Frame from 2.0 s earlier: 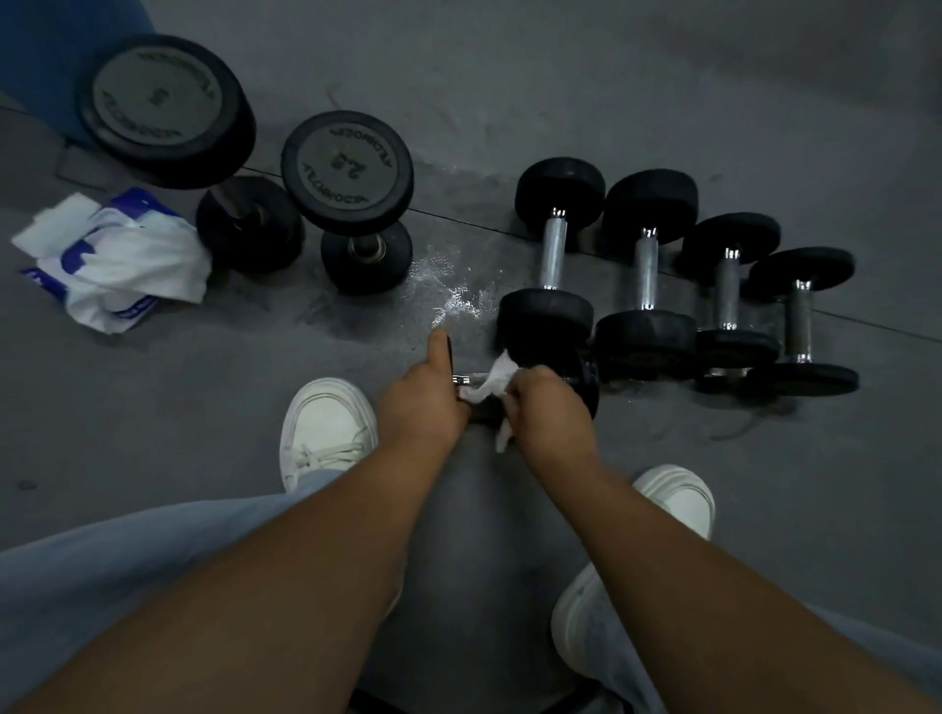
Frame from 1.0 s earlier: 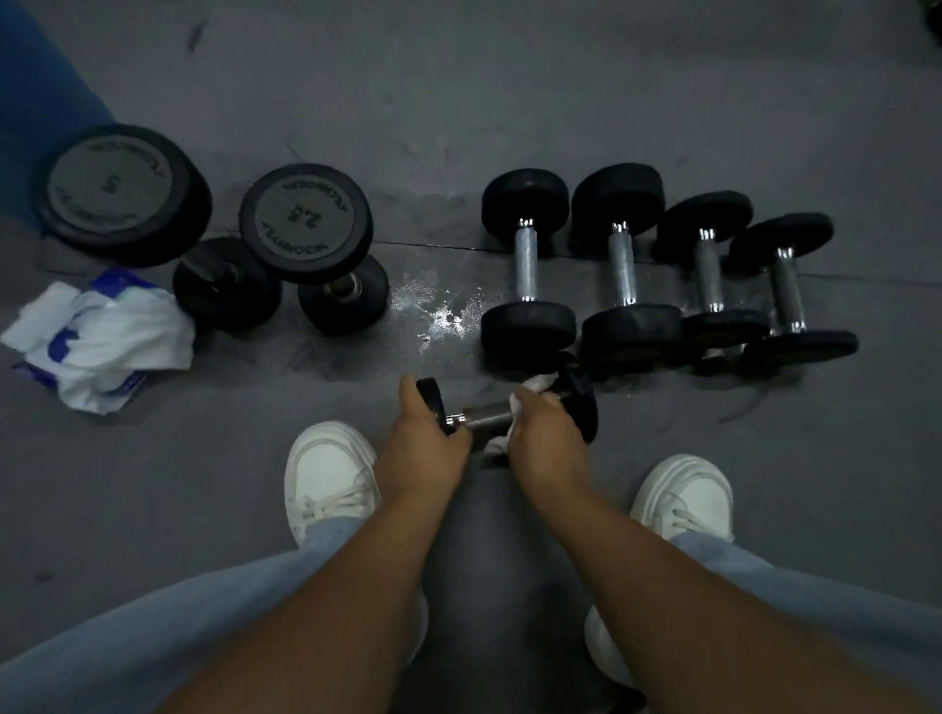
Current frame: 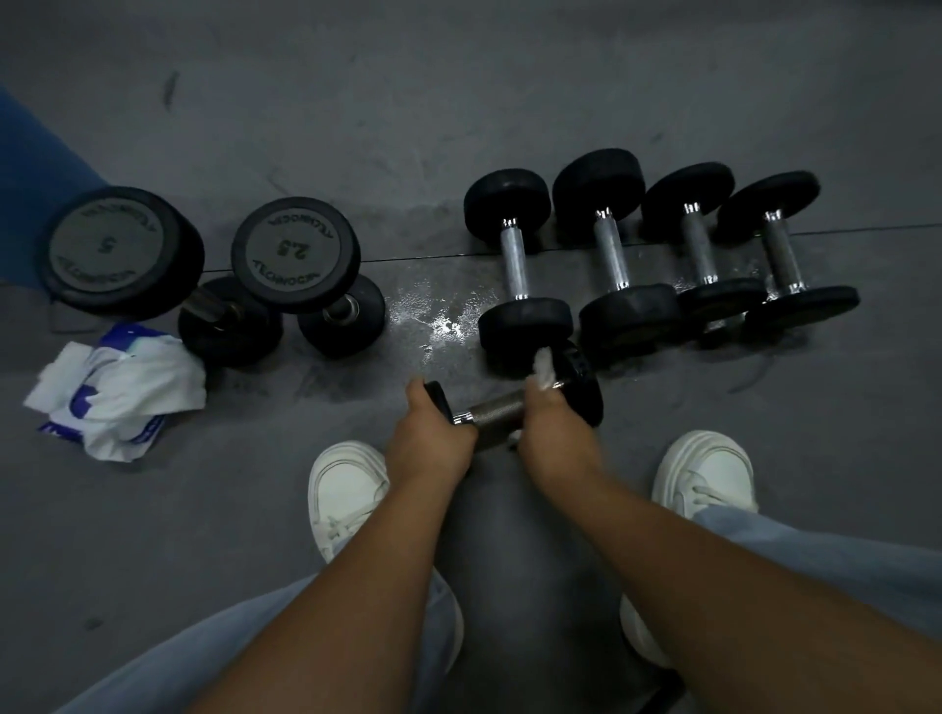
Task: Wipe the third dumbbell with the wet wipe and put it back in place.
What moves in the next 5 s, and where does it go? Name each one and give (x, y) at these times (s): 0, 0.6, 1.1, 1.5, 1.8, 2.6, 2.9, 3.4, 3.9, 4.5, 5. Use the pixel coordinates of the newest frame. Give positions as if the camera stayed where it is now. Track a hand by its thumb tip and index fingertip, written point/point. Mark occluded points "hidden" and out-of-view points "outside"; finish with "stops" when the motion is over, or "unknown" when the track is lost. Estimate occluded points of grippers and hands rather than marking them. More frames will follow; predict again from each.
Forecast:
black 2.5 dumbbell with chrome handle: (508, 406) (507, 405) (512, 428) (508, 422) (503, 408) (503, 405) (518, 413) (516, 407) (516, 400) (525, 438) (521, 437)
white wet wipe: (542, 372) (509, 370) (512, 395) (509, 391) (506, 384) (460, 394) (505, 390) (478, 390) (485, 391) (495, 424) (545, 381)
left hand: (468, 424)/(421, 380) (466, 421)/(416, 384) (461, 431)/(432, 418) (475, 458)/(411, 397) (466, 434)/(405, 380) (467, 418)/(421, 385) (483, 415)/(441, 407) (478, 431)/(422, 380) (474, 416)/(431, 377) (481, 458)/(425, 407) (486, 465)/(450, 433)
right hand: (506, 413)/(498, 379) (516, 409)/(496, 380) (510, 437)/(505, 393) (526, 424)/(507, 397) (513, 387)/(505, 390) (472, 429)/(453, 413) (525, 405)/(504, 394) (494, 429)/(480, 411) (497, 428)/(474, 391) (480, 453)/(464, 441) (554, 432)/(544, 409)

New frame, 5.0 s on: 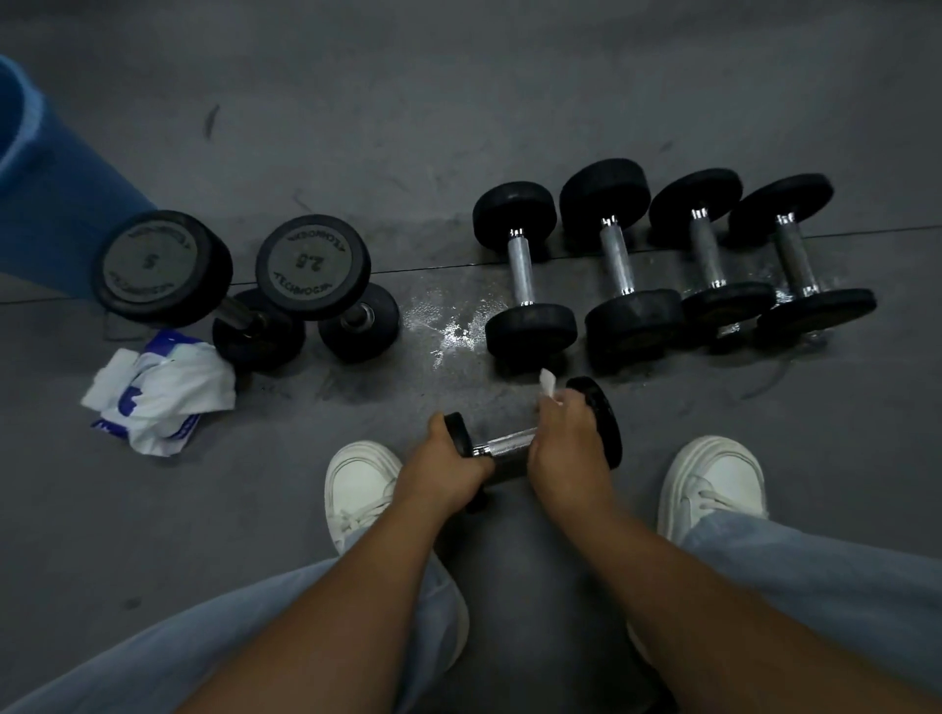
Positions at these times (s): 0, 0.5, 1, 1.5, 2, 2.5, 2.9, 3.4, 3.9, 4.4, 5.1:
black 2.5 dumbbell with chrome handle: (524, 439) (528, 435) (526, 426) (526, 419) (527, 420) (520, 407) (520, 423) (518, 417) stops
white wet wipe: (548, 384) (512, 413) (501, 416) (531, 396) (534, 395) (506, 392) (517, 412) (506, 428) (500, 429) (498, 401) (513, 401)
left hand: (488, 465)/(455, 434) (493, 456)/(447, 420) (474, 417)/(448, 414) (480, 448)/(451, 398) (491, 429)/(453, 409) (478, 451)/(430, 388) (479, 436)/(428, 396) (472, 442)/(433, 389) (476, 432)/(431, 385) (474, 428)/(433, 386) (486, 441)/(426, 402)
right hand: (555, 434)/(547, 412) (527, 457)/(505, 434) (516, 436)/(496, 418) (522, 459)/(511, 411) (533, 418)/(522, 397) (524, 439)/(499, 390) (537, 446)/(516, 393) (543, 450)/(524, 385) (521, 416)/(510, 406) (487, 450)/(476, 423) (513, 440)/(513, 431)

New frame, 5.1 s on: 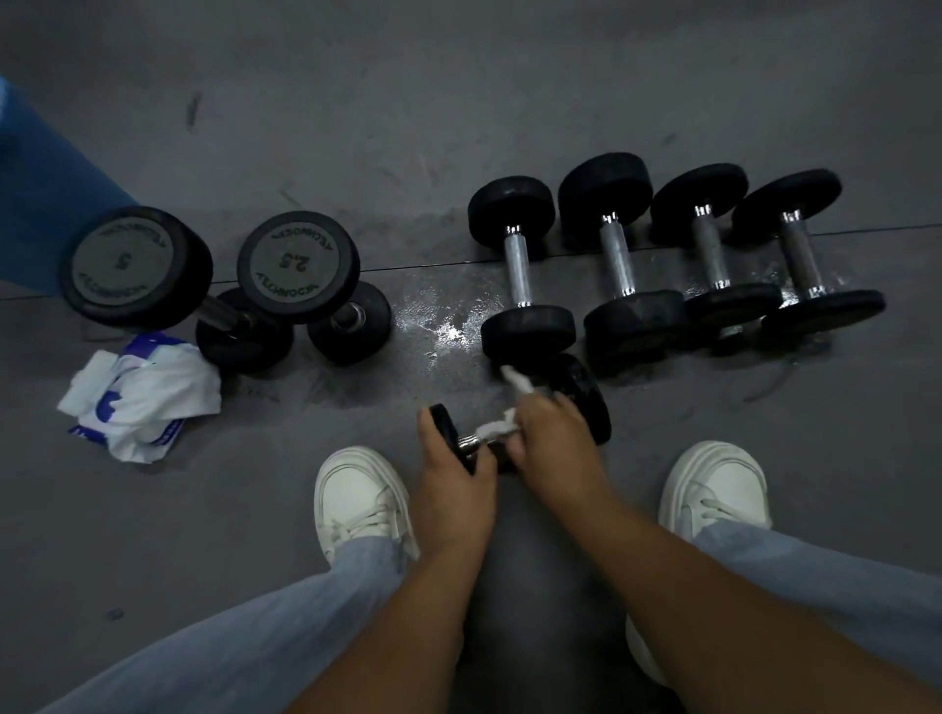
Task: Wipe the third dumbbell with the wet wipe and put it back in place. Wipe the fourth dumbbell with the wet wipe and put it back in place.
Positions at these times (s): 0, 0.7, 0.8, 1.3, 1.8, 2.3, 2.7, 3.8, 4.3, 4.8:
black 2.5 dumbbell with chrome handle: (515, 421) (517, 432) (516, 431) (518, 422) (515, 416) (515, 419) (516, 416) (479, 456) (416, 305) (431, 275)
white wet wipe: (509, 406) (520, 425) (511, 421) (502, 425) (493, 396) (477, 409) (504, 405) hidden hidden hidden
left hand: (482, 449)/(418, 407) (466, 455)/(429, 389) (466, 452)/(429, 389) (474, 431)/(433, 410) (473, 446)/(418, 392) (480, 455)/(420, 404) (484, 440)/(423, 378) (537, 535)/(530, 409) (477, 335)/(453, 208) (474, 291)/(465, 186)
right hand: (509, 447)/(509, 437) (544, 433)/(526, 415) (520, 438)/(510, 420) (523, 421)/(516, 416) (505, 468)/(481, 445) (497, 481)/(473, 440) (506, 440)/(502, 431) (649, 492)/(614, 400) (569, 281)/(533, 176) (566, 255)/(526, 166)

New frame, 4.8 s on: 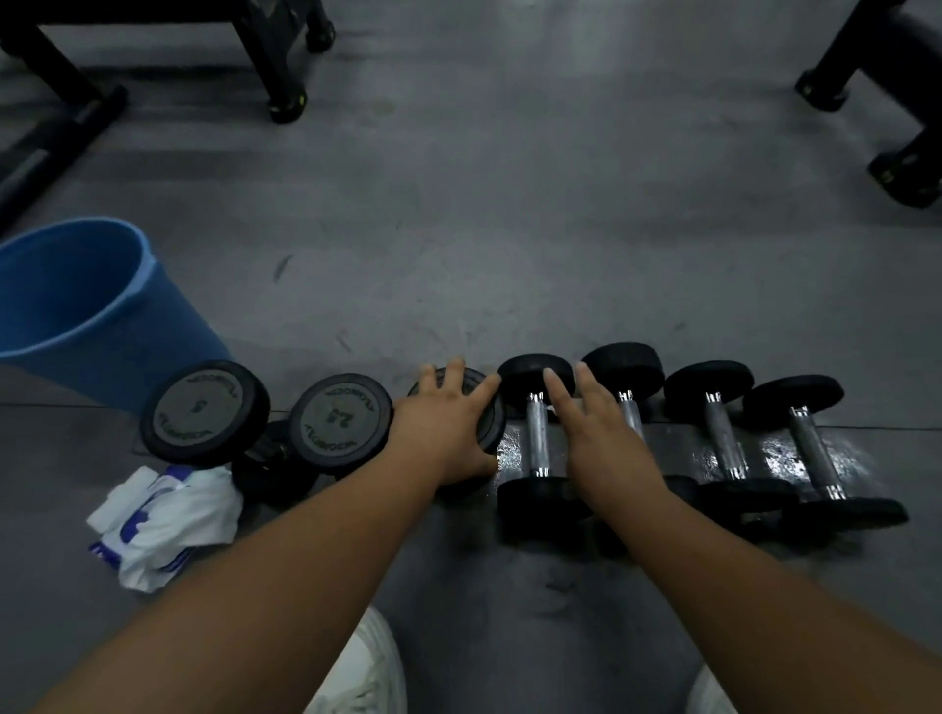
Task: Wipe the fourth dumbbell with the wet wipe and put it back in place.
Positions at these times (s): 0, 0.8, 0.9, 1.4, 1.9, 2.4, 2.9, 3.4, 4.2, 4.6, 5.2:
black dumbbell with chrome handle: (537, 437) (537, 437) (538, 439) (522, 464) (518, 640) (566, 685) (568, 692) (565, 683) (567, 668) stops
white wet wipe: hidden hidden hidden hidden hidden hidden (522, 688) (504, 685) (521, 645) stops
left hand: (495, 462)/(496, 369) (543, 493)/(562, 465) (539, 500)/(558, 473) (514, 531)/(523, 527) (460, 706)/outside (476, 698)/(508, 616) (485, 712)/(494, 603) (498, 691)/(502, 589) (487, 705)/(501, 579) (500, 695)/(502, 580) (502, 701)/(504, 581)
right hand: (582, 440)/(550, 363) (590, 461)/(560, 411) (565, 450)/(532, 408) (528, 462)/(508, 448) (530, 633)/(525, 618) (575, 691)/(566, 673) (542, 703)/(532, 681) outside/(515, 661) (538, 650)/(529, 626) (514, 667)/(507, 650) (507, 690)/(495, 686)

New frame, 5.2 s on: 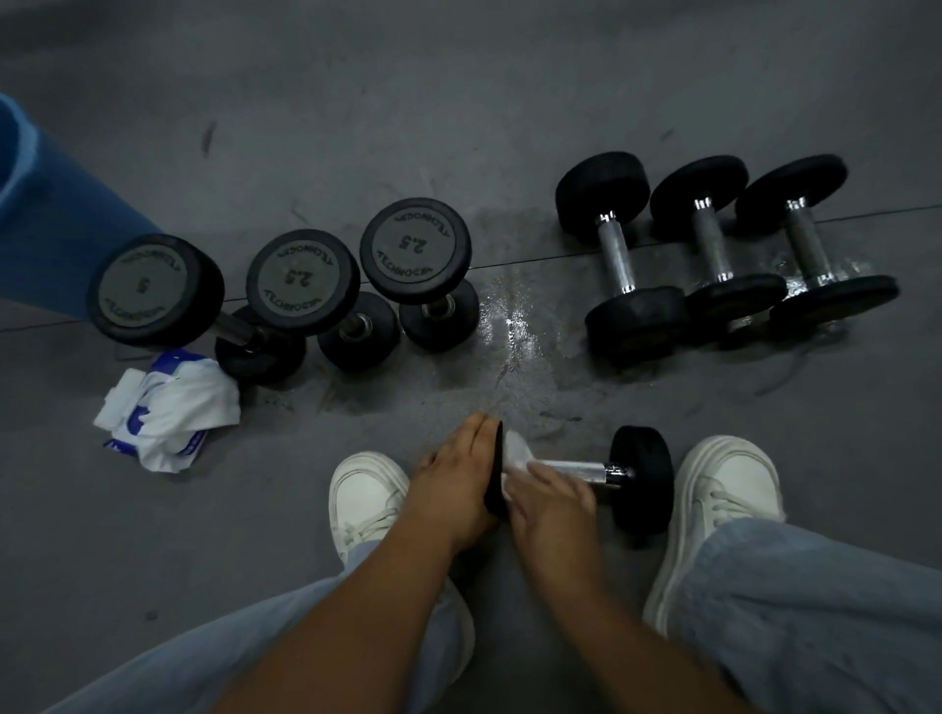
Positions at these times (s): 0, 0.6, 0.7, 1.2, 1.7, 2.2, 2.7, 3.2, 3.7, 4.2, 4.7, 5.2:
white wet wipe: (515, 455) (522, 478) (526, 476) (518, 461) (523, 554) (508, 501) (515, 472) (518, 481) (520, 439) (516, 433) (522, 460) (510, 493)
right hand: (507, 493)/(498, 493) (502, 480)/(487, 475) (497, 478)/(490, 476) (497, 446)/(499, 462) (518, 520)/(514, 529) (504, 478)/(505, 489) (514, 480)/(514, 477) (501, 483)/(488, 486) (499, 449)/(482, 458) (497, 453)/(488, 466) (500, 472)/(492, 482) (507, 485)/(504, 479)

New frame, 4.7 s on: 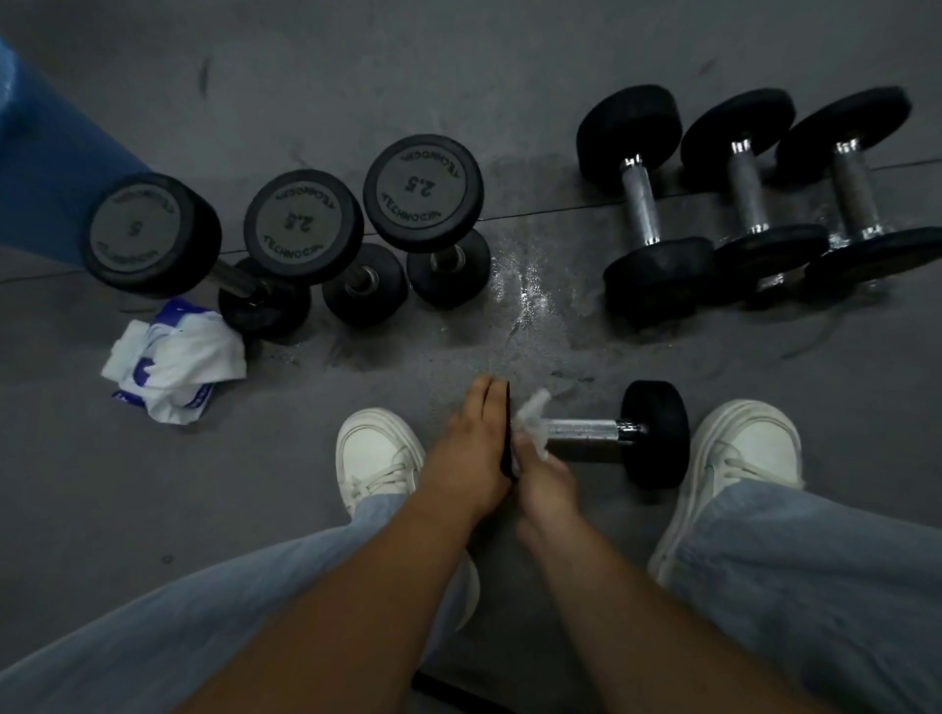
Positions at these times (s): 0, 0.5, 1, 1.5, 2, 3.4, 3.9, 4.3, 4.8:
white wet wipe: (531, 420) (519, 452) (517, 449) (537, 505) (531, 441) (527, 432) (534, 442) (523, 408) (525, 438)
right hand: (508, 431)/(500, 441) (516, 444)/(513, 438) (507, 408)/(495, 423) (528, 487)/(529, 485) (515, 441)/(519, 448) (520, 422)/(517, 442) (517, 456)/(515, 434) (510, 400)/(499, 412) (513, 437)/(504, 434)

